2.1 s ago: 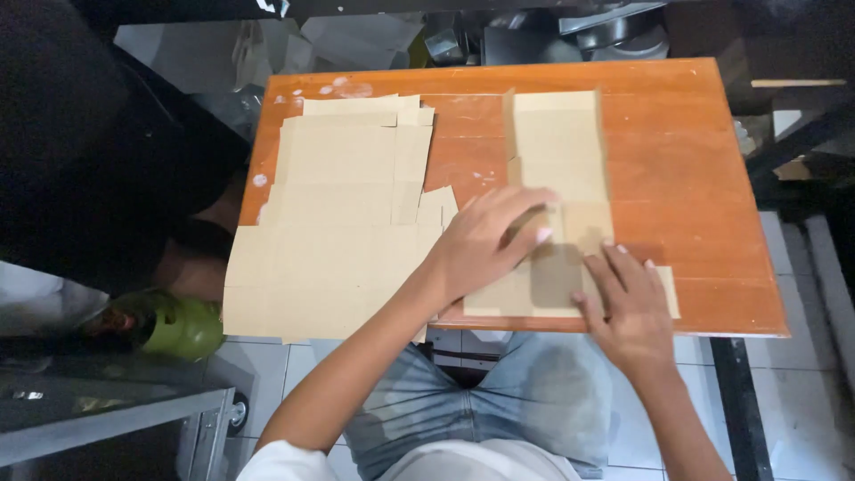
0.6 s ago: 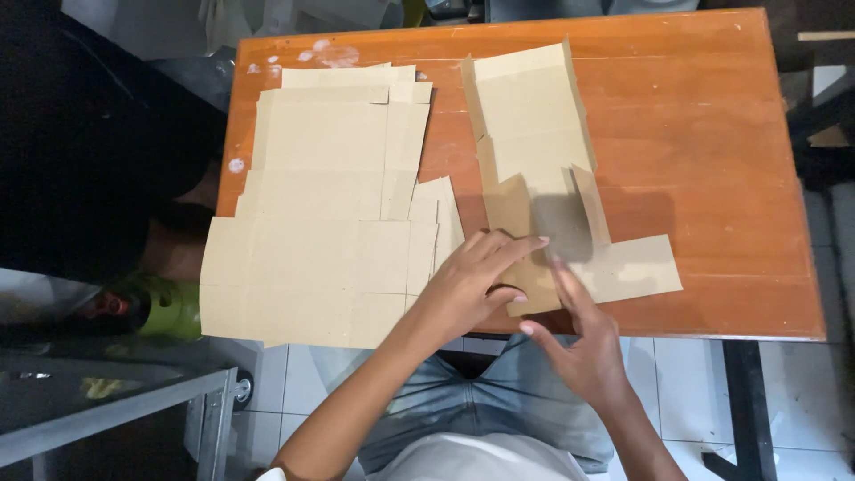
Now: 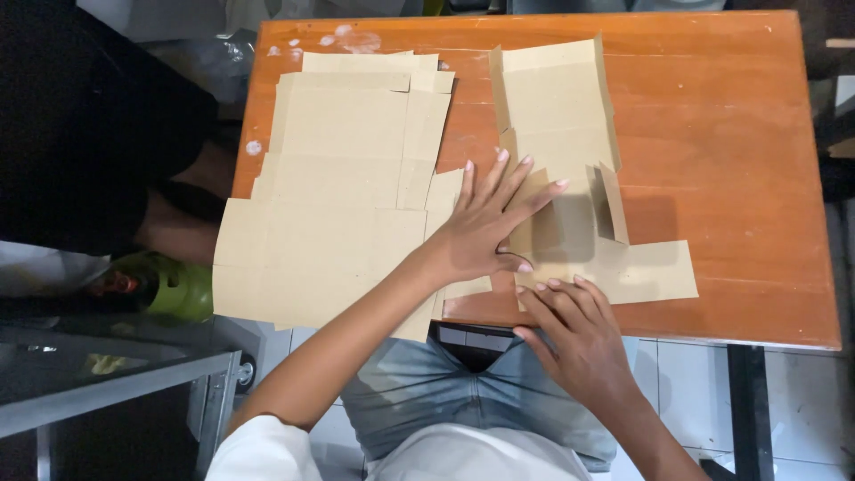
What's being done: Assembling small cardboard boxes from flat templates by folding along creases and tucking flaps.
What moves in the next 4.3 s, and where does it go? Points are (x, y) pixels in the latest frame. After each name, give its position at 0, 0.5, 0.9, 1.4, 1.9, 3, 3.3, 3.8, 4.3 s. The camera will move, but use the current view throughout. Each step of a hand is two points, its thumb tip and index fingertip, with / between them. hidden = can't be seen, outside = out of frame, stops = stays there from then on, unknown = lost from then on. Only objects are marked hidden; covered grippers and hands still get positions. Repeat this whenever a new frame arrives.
left hand: (539, 271)/(558, 183) (534, 273)/(552, 170) (533, 262)/(555, 176) (528, 266)/(556, 178) (597, 332)/(611, 263) (597, 324)/(597, 276) (592, 321)/(594, 269) (558, 314)/(599, 253) (576, 292)/(596, 264)
right hand: (519, 327)/(522, 297) (493, 350)/(518, 287) (477, 356)/(513, 284) (510, 348)/(518, 295) (632, 278)/(703, 240) (652, 316)/(681, 280) (635, 296)/(670, 261) (564, 313)/(575, 291) (575, 308)/(610, 259)

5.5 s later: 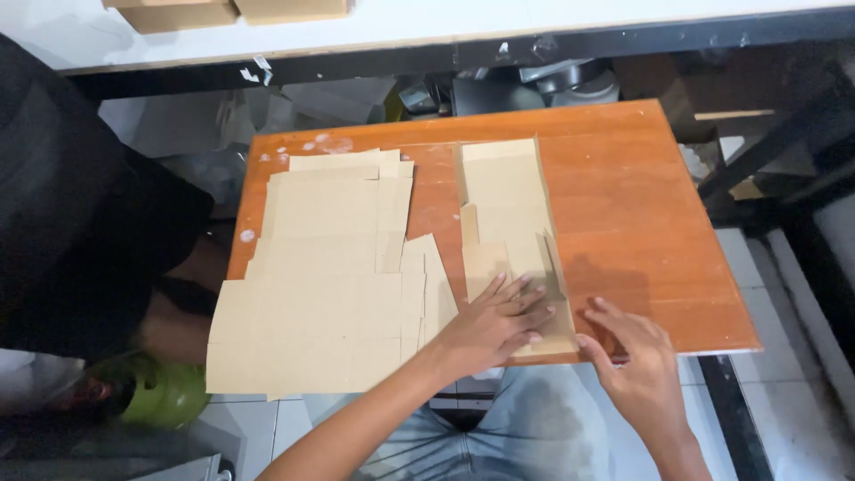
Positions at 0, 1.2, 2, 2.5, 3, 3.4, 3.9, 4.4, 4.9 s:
brown cardboard box template: (510, 246) (510, 242) (511, 244) (504, 244) (504, 243) (506, 243) (505, 237) (502, 219) (506, 210)
left hand: (536, 332)/(553, 304) (484, 373)/(519, 268) (481, 371)/(502, 282) (477, 309)/(457, 296) (444, 294)/(458, 281) (453, 302)/(469, 275) (488, 328)/(495, 254) (479, 293)/(468, 199) (484, 275)/(466, 187)
right hand: (576, 339)/(581, 315) (554, 350)/(535, 251) (572, 315)/(576, 256) (573, 298)/(572, 265) (570, 322)/(565, 276) (576, 321)/(572, 275) (576, 257)/(591, 218) (555, 241)/(540, 217) (542, 225)/(568, 190)

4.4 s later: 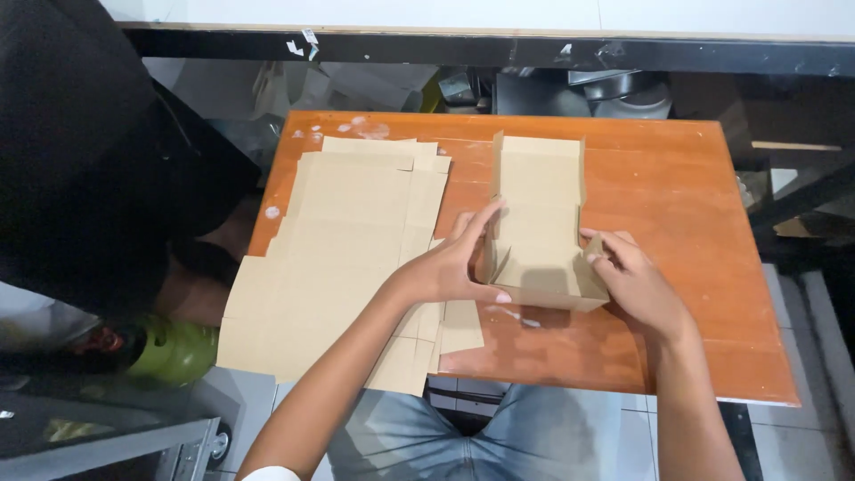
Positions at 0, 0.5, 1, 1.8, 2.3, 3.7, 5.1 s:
brown cardboard box template: (541, 234) (547, 224) (541, 227) (547, 235) (569, 241) (574, 279) (586, 255)
left hand: (510, 310)/(509, 208) (518, 293)/(508, 195) (536, 261)/(496, 182) (525, 300)/(496, 194) (532, 292)/(502, 207) (519, 311)/(516, 213) (532, 321)/(535, 241)
right hand: (592, 263)/(579, 235) (583, 245)/(613, 210) (590, 242)/(580, 224) (592, 257)/(608, 209) (610, 232)/(609, 221) (618, 349)/(659, 246) (636, 255)/(634, 288)

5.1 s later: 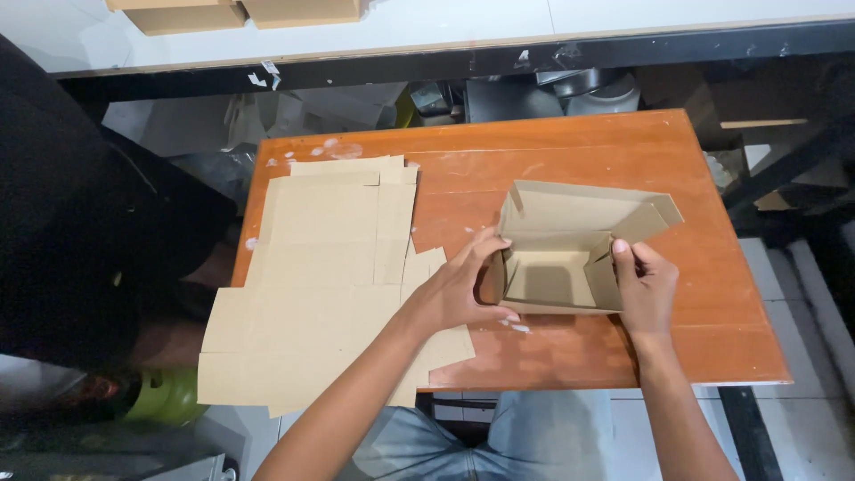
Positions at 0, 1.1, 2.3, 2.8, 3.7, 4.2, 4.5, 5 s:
brown cardboard box template: (568, 251) (557, 276) (567, 271) (567, 271) (563, 257) (557, 252) stops
left hand: (519, 324)/(514, 244) (502, 308)/(514, 246) (511, 309)/(516, 243) (509, 308)/(517, 246) (522, 304)/(498, 245) (489, 270)/(489, 242) stops
right hand: (618, 245)/(620, 278) (632, 306)/(647, 246) (620, 310)/(633, 281) (627, 303)/(637, 261) (614, 282)/(631, 259) (610, 283)/(625, 258) (613, 281)/(624, 259) (618, 290)/(624, 260)

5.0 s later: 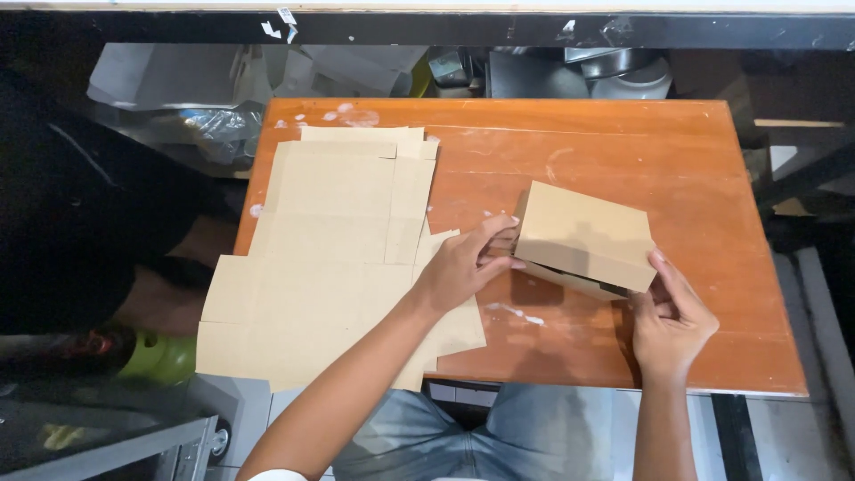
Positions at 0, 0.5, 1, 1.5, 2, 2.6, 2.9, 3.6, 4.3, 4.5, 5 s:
brown cardboard box template: (584, 240) (582, 240) (586, 247) (586, 250) (585, 248) (600, 246) (603, 248) (598, 242) (595, 239) (599, 236) (601, 225)
left hand: (510, 263)/(515, 226) (512, 257)/(517, 230) (506, 250)/(529, 232) (504, 253)/(523, 237) (525, 270)/(523, 242) (576, 293)/(552, 239) (587, 286)/(602, 240) (550, 280)/(567, 217) (541, 265)/(554, 209) (547, 263)/(557, 212) (543, 247)/(556, 209)
right hand: (643, 287)/(654, 257) (657, 277)/(653, 263) (648, 294)/(645, 285) (642, 300)/(642, 286) (633, 303)/(635, 287) (627, 303)/(634, 285) (651, 297)/(641, 284) (648, 290)/(642, 276) (642, 284)/(640, 273) (652, 280)/(652, 265) (638, 284)/(659, 260)

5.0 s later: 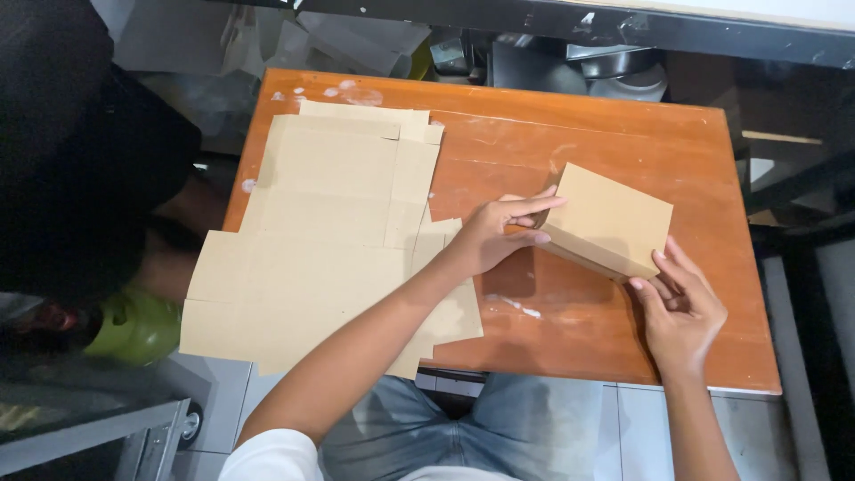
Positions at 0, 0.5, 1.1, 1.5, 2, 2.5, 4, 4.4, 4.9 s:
brown cardboard box template: (605, 220) (605, 213) (610, 214) (609, 213) (641, 72) outside hidden hidden hidden
brown cardboard box template: (321, 238) (321, 238) (321, 238) (321, 238) (321, 238) (321, 238) (376, 238) (364, 248) (396, 219)
left hand: (548, 238)/(563, 201) (550, 231)/(561, 195) (564, 246)/(558, 206) (564, 247)/(594, 178) (547, 214)/(527, 82) (313, 297)/(309, 280) (402, 355)/(400, 322) (359, 367)/(361, 328) (299, 315)/(356, 258)
right hand: (635, 280)/(656, 258) (643, 264)/(650, 250) (641, 265)/(658, 233) (626, 262)/(633, 181) (685, 117)/(698, 29) outside (490, 319)/(470, 310) (436, 345)/(424, 330) (532, 276)/(530, 267)

